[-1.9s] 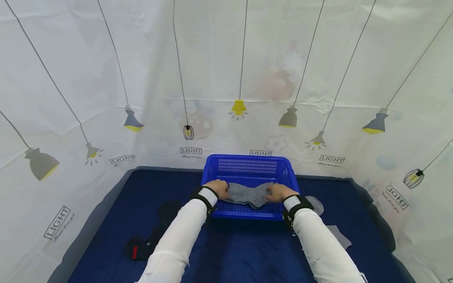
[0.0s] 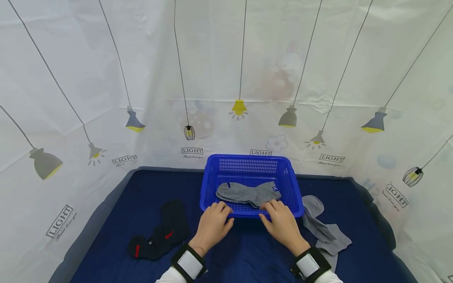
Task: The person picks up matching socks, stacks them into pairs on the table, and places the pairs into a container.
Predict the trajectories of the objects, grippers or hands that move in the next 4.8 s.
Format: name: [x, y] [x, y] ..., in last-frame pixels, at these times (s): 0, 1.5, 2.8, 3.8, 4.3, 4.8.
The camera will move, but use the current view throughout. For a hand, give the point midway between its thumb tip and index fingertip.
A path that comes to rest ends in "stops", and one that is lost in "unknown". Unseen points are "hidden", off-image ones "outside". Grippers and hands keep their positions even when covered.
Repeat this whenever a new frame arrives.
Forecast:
black sock with red marks: [174, 219] [174, 219] [173, 206] [176, 205] [188, 213] [203, 224]
left hand: [232, 212] [213, 229] [189, 215] [186, 213] [201, 224] [222, 232]
right hand: [260, 209] [256, 237] [257, 240] stops

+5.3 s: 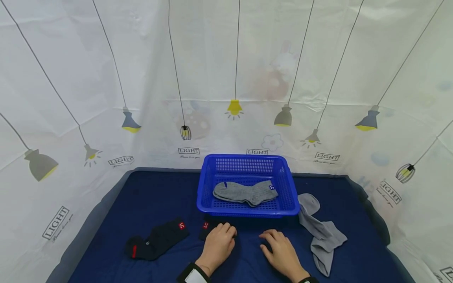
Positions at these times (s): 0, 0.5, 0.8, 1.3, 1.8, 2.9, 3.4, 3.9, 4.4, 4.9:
black sock with red marks: [212, 224] [226, 225] [237, 225] [253, 227] [258, 239] [245, 246] [242, 249] stops
left hand: [234, 232] [249, 235] [259, 237] [268, 236] [251, 245] [233, 248] [229, 252] [229, 252] [226, 250] [220, 244]
right hand: [259, 237] [264, 234] [267, 232] [271, 230] [270, 231] [257, 223] [250, 226] [249, 227] [254, 231] [261, 228]

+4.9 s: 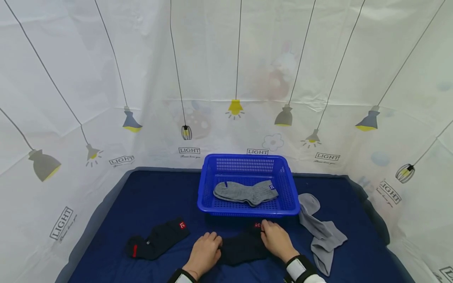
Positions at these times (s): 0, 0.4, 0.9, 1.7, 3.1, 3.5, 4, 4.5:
left hand: [220, 244] [219, 239] [218, 239] [217, 242] [216, 236] [216, 234] [216, 235] [211, 231]
right hand: [262, 228] [268, 233] [267, 232] [267, 234] [272, 235] [271, 232] [271, 232] [264, 232]

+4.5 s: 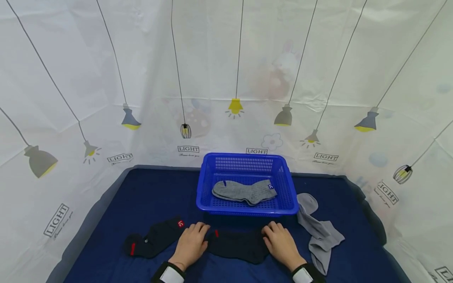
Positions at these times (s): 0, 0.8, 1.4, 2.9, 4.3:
black sock with red marks and white lettering: [158, 238] [158, 238] [164, 234] [178, 226] [223, 228]
left hand: [209, 230] [183, 227] [172, 229] [178, 224] [219, 226]
right hand: [262, 231] [256, 235] [256, 236] [254, 238] [259, 237]

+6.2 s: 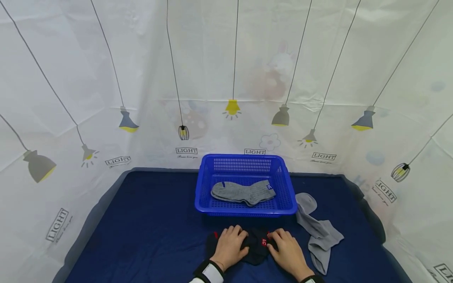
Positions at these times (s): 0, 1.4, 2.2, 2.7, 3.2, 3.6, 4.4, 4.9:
black sock with red marks and white lettering: [253, 243] [239, 245] stops
left hand: [247, 236] [222, 252] [218, 245] [218, 244] [218, 248] [216, 254] [216, 249] [214, 244]
right hand: [266, 237] [255, 245] [261, 244] [263, 243] [263, 244] [262, 246] [261, 246] [262, 241]

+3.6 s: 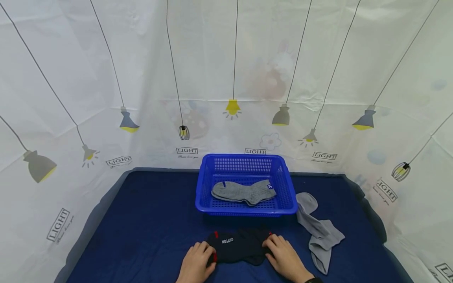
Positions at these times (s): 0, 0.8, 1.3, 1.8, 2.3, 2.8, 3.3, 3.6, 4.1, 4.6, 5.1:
black sock with red marks and white lettering: [241, 245] [241, 244] [240, 243] [241, 239] [244, 248] [247, 253] [245, 247] [244, 245] stops
left hand: [217, 253] [216, 249] [215, 244] [215, 239] [219, 248] [220, 255] [221, 244] [220, 238] [220, 232] [219, 228] [214, 223]
right hand: [263, 246] [262, 245] [262, 240] [265, 234] [273, 242] [276, 248] [271, 235] [268, 228] [266, 222] stops

